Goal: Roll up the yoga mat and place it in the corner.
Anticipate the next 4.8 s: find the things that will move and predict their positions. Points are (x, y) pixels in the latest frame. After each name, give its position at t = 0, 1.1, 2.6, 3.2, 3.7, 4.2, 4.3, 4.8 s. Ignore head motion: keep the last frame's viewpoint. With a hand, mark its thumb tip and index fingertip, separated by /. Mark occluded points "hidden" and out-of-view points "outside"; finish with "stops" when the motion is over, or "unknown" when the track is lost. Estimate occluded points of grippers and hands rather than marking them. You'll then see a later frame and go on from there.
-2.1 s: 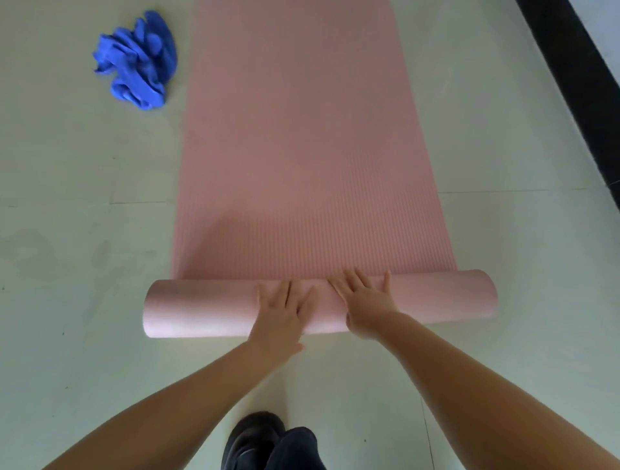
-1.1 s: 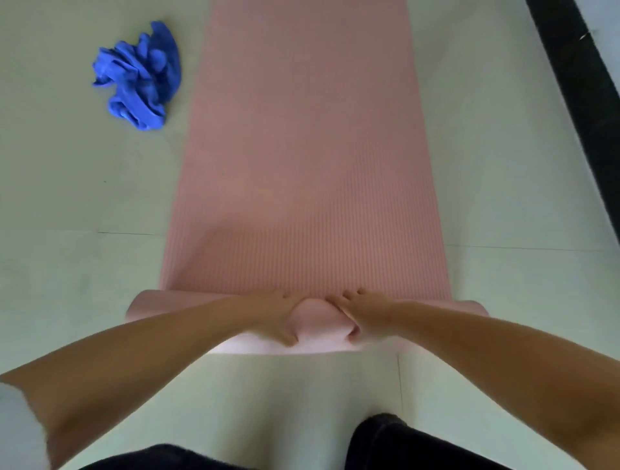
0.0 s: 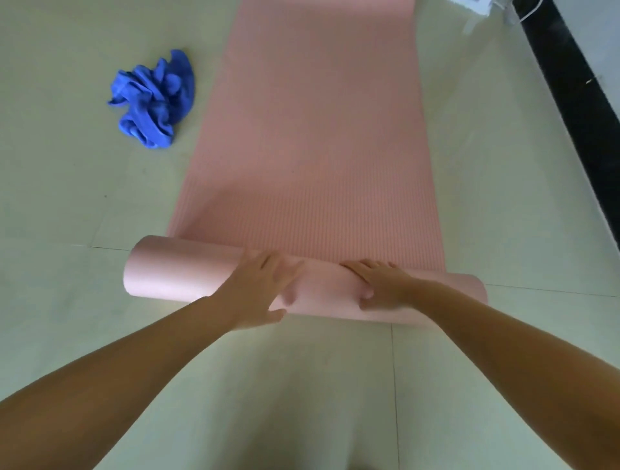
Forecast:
pink yoga mat: (315, 194) (339, 125) (325, 89) (319, 70) (322, 57) (327, 53) (330, 48) (343, 17)
left hand: (287, 310)/(301, 259) (292, 219)/(313, 190) (313, 150)/(321, 108) (306, 151)/(317, 118) (312, 100)/(309, 78) (313, 106)/(319, 74) (311, 108)/(314, 79) (305, 49)/(314, 22)
right hand: (357, 301)/(341, 259) (375, 240)/(359, 196) (365, 188)/(360, 143) (349, 182)/(357, 126) (366, 130)/(351, 98) (363, 94)/(343, 84) (357, 86)/(345, 70) (350, 77)/(338, 43)

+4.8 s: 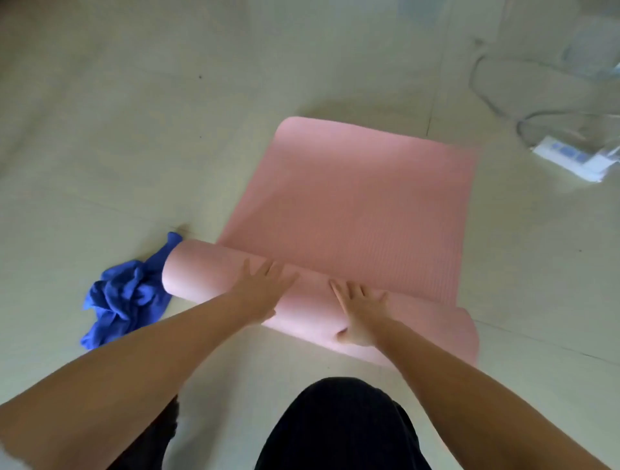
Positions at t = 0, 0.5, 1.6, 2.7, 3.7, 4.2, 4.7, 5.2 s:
pink yoga mat: (339, 252) (337, 248) (345, 187) (371, 140) outside outside outside outside
left hand: (275, 303)/(297, 263) (275, 326)/(295, 248) (327, 202)/(347, 167) (289, 117)/(265, 104) outside outside outside outside
right hand: (333, 334)/(331, 277) (350, 304)/(354, 259) (368, 239)/(380, 209) (375, 146)/(386, 122) outside outside outside outside

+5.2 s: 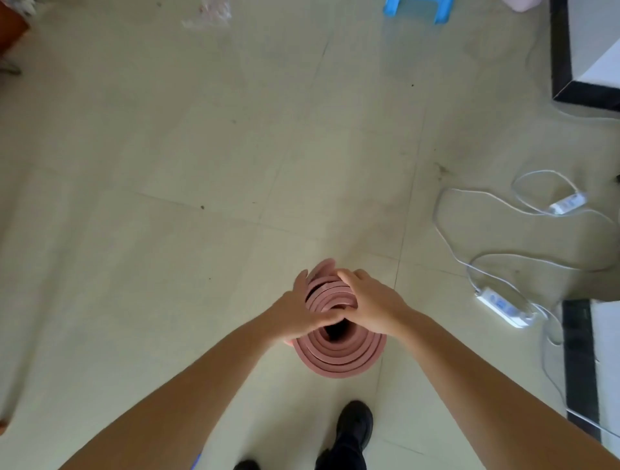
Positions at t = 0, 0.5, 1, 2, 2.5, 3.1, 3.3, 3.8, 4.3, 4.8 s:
pink yoga mat: (337, 328) (334, 315) (364, 317) outside outside hidden hidden hidden hidden hidden
left hand: (339, 312)/(314, 275) (322, 311)/(310, 279) (361, 359)/(344, 284) unknown
right hand: (344, 305)/(334, 267) (359, 319)/(367, 292) (433, 386)/(440, 334) unknown

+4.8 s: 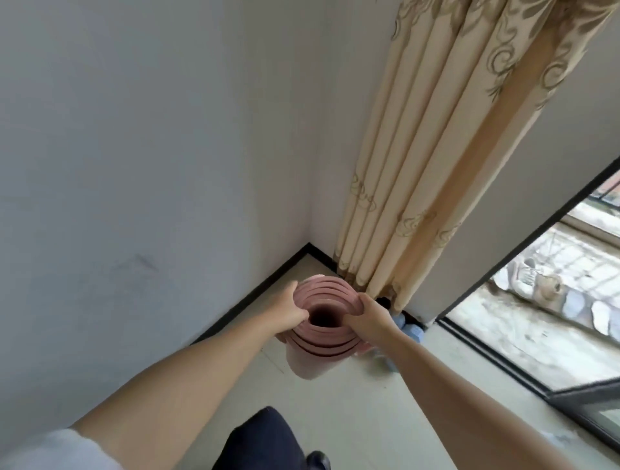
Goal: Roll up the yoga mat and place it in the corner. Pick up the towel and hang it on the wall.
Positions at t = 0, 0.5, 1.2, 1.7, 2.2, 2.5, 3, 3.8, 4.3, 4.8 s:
pink yoga mat: (324, 327) (320, 263) (322, 239) (317, 231) (317, 222) (311, 225) (311, 225) (311, 225) hidden hidden
left hand: (307, 313)/(299, 280) (311, 216)/(307, 205) (316, 193)/(311, 192) (311, 195)/(299, 194) (309, 171)/(307, 172) (303, 161)/(300, 154) (300, 188)/(288, 178) outside unknown
right hand: (343, 313)/(349, 297) (332, 216)/(334, 212) (329, 204)/(337, 204) (321, 195)/(330, 200) (330, 181)/(331, 183) (328, 164)/(329, 155) (332, 187)/(326, 181) (277, 418)/(242, 415) outside unknown

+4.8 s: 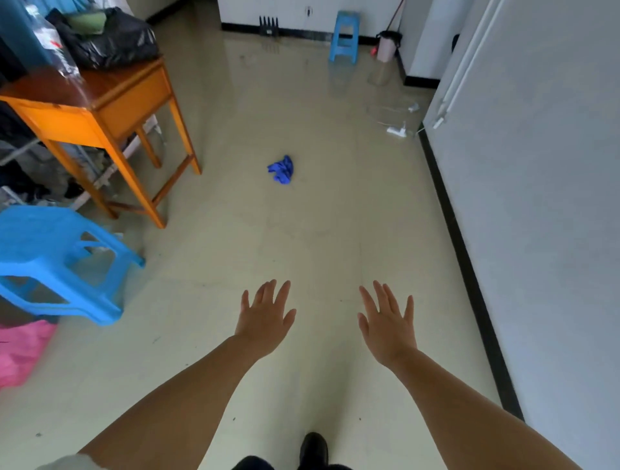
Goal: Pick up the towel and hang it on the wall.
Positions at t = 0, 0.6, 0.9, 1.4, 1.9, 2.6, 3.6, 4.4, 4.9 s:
blue towel: (281, 170) (281, 170) (281, 170) (281, 170) (281, 170) (282, 166) (281, 63) (303, 29) (312, 22)
left hand: (292, 304)/(285, 275) (254, 158)/(250, 145) (265, 126)/(264, 115) (260, 94)/(257, 88) (263, 110)/(263, 108) (284, 175)/(281, 176) (273, 51)/(270, 56) outside (324, 5)/(324, 7)
right hand: (361, 310)/(362, 283) (300, 160)/(302, 149) (304, 131)/(307, 121) (290, 90)/(291, 86) (287, 112)/(290, 112) (280, 180)/(287, 177) (286, 59)/(285, 61) (307, 13)/(310, 18) (327, 0)/(328, 3)

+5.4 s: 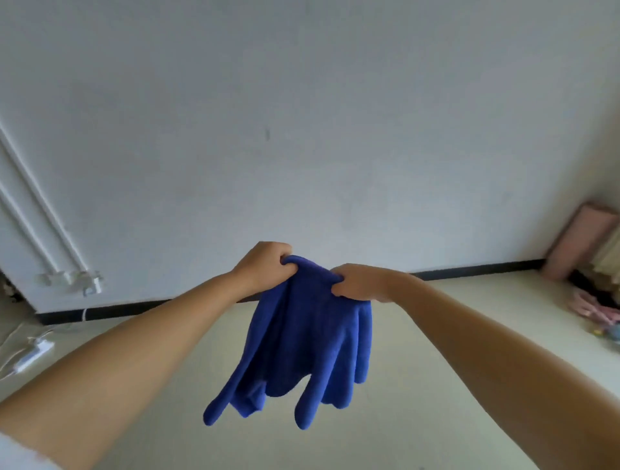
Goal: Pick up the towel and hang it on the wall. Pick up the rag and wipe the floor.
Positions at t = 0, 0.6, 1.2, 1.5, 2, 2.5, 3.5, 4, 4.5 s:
blue towel: (302, 339) (585, 280) outside outside outside (615, 64) (595, 70) (598, 105) hidden
left hand: (288, 264)/(279, 266) (578, 221)/(577, 218) outside outside outside outside (598, 36)/(588, 36) (576, 155)/(565, 153) outside
right hand: (339, 292)/(332, 298) (588, 221)/(592, 227) outside outside outside outside (614, 29)/(616, 19) (571, 152)/(566, 147) outside/(608, 261)

